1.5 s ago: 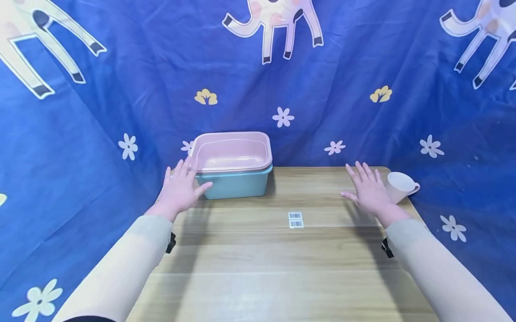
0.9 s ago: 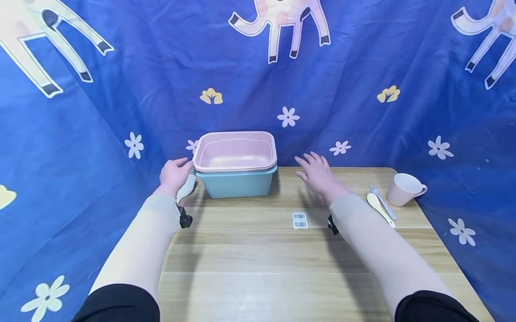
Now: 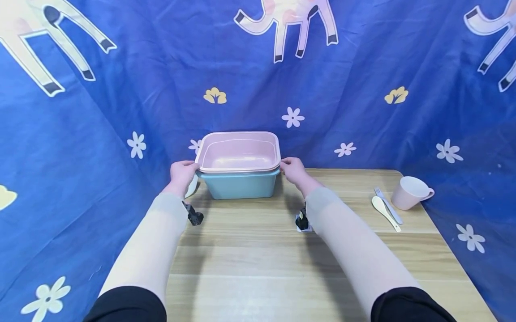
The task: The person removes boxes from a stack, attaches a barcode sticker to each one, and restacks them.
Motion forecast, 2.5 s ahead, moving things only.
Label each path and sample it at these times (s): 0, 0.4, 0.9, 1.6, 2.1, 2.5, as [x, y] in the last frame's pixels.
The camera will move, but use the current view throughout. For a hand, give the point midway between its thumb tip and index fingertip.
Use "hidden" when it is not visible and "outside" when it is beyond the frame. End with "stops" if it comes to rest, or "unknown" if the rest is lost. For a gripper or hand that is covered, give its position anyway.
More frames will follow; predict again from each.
pink plastic box: [239, 153] [239, 152] [238, 152] [237, 146] [244, 126] [282, 114]
left hand: [182, 164] [183, 166] [183, 167] [179, 157] [184, 134] [217, 122]
right hand: [266, 163] [265, 162] [265, 162] [266, 150] [280, 127] [320, 113]

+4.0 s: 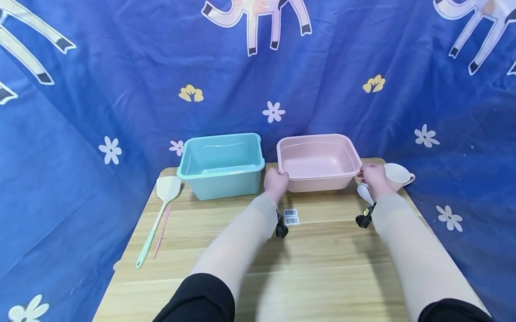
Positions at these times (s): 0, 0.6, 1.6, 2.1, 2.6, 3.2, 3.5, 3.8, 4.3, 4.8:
white barcode sticker: [290, 213] [290, 213] [290, 213] [290, 213] [290, 213] [291, 205] [289, 203] [285, 196] [281, 193] [278, 195]
white barcode sticker: [292, 221] [292, 221] [292, 221] [292, 221] [292, 221] [292, 216] [291, 215] [287, 209] [282, 204] [280, 207]
pale blue sticker backing sheet: [291, 216] [291, 216] [291, 216] [291, 216] [291, 216] [292, 211] [290, 209] [286, 202] [282, 199] [279, 202]
left hand: [271, 176] [271, 179] [261, 178] [262, 205] [266, 212] [272, 211] [270, 211] [266, 206] [263, 201] [265, 202]

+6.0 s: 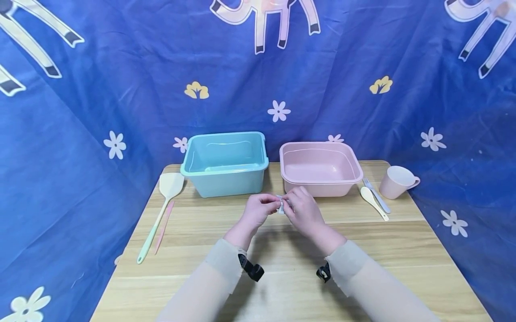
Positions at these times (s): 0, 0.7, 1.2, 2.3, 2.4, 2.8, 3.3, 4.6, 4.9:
white barcode sticker: [281, 200] [287, 196] [289, 194] [300, 190] [300, 190] [303, 189] [299, 192] [288, 198] [288, 198]
white barcode sticker: [281, 210] [284, 209] [285, 210] [288, 210] [288, 211] [286, 220] [283, 229] [278, 230] [278, 230]
pale blue sticker backing sheet: [281, 207] [284, 204] [285, 204] [288, 204] [288, 204] [285, 215] [283, 225] [277, 226] [277, 226]
left hand: [267, 203] [264, 204] [265, 205] [267, 206] [266, 206] [265, 217] [263, 227] [273, 197] [273, 199]
right hand: [270, 200] [277, 195] [281, 192] [294, 186] [295, 186] [299, 184] [295, 188] [279, 200] [277, 203]

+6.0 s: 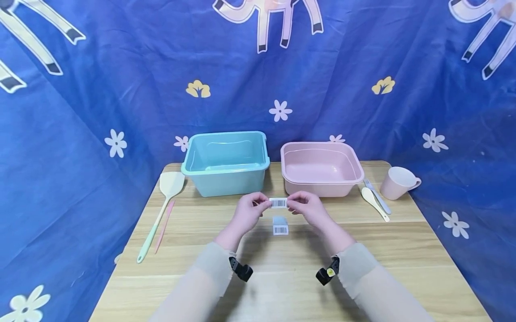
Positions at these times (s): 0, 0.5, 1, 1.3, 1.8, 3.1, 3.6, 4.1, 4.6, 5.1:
white barcode sticker: [278, 203] [262, 202] [239, 196] [231, 191] [230, 186] stops
left hand: [257, 204] [241, 204] [221, 200] [213, 194] [212, 191] stops
right hand: [274, 202] [256, 203] [232, 198] [222, 196] [220, 192] stops

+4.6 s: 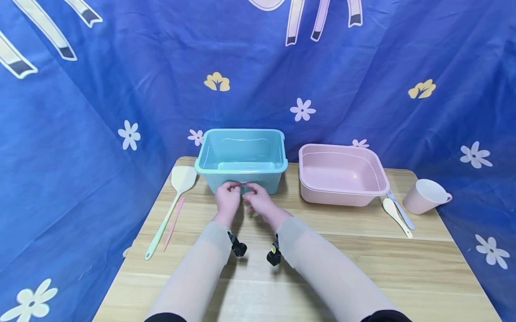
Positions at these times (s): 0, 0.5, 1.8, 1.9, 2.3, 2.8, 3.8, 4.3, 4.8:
white barcode sticker: [294, 240] [294, 240] [294, 240] [294, 240] [294, 240] [301, 242] [307, 230] [308, 225] [302, 228]
pale blue sticker backing sheet: [294, 236] [294, 236] [294, 236] [294, 236] [294, 236] [299, 237] [304, 223] [304, 220] [300, 220]
left hand: [226, 186] [226, 189] [243, 211] [248, 217] [270, 233] [276, 236] [281, 223] stops
right hand: [230, 190] [231, 192] [269, 199] [281, 205] [294, 231] [292, 236] [294, 223] [287, 227] [285, 227]

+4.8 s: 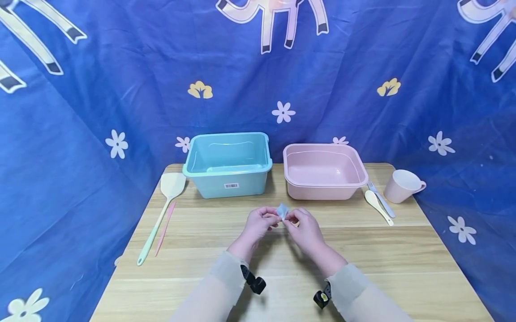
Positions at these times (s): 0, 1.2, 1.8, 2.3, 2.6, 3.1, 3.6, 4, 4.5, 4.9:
white barcode sticker: [284, 219] [283, 221] [281, 222] [282, 221] [282, 221] [284, 222] [288, 219] [290, 220] [293, 221] [296, 220]
right hand: [271, 222] [270, 223] [268, 224] [270, 223] [270, 222] [273, 221] [280, 220] [283, 220] [287, 222] [291, 221]

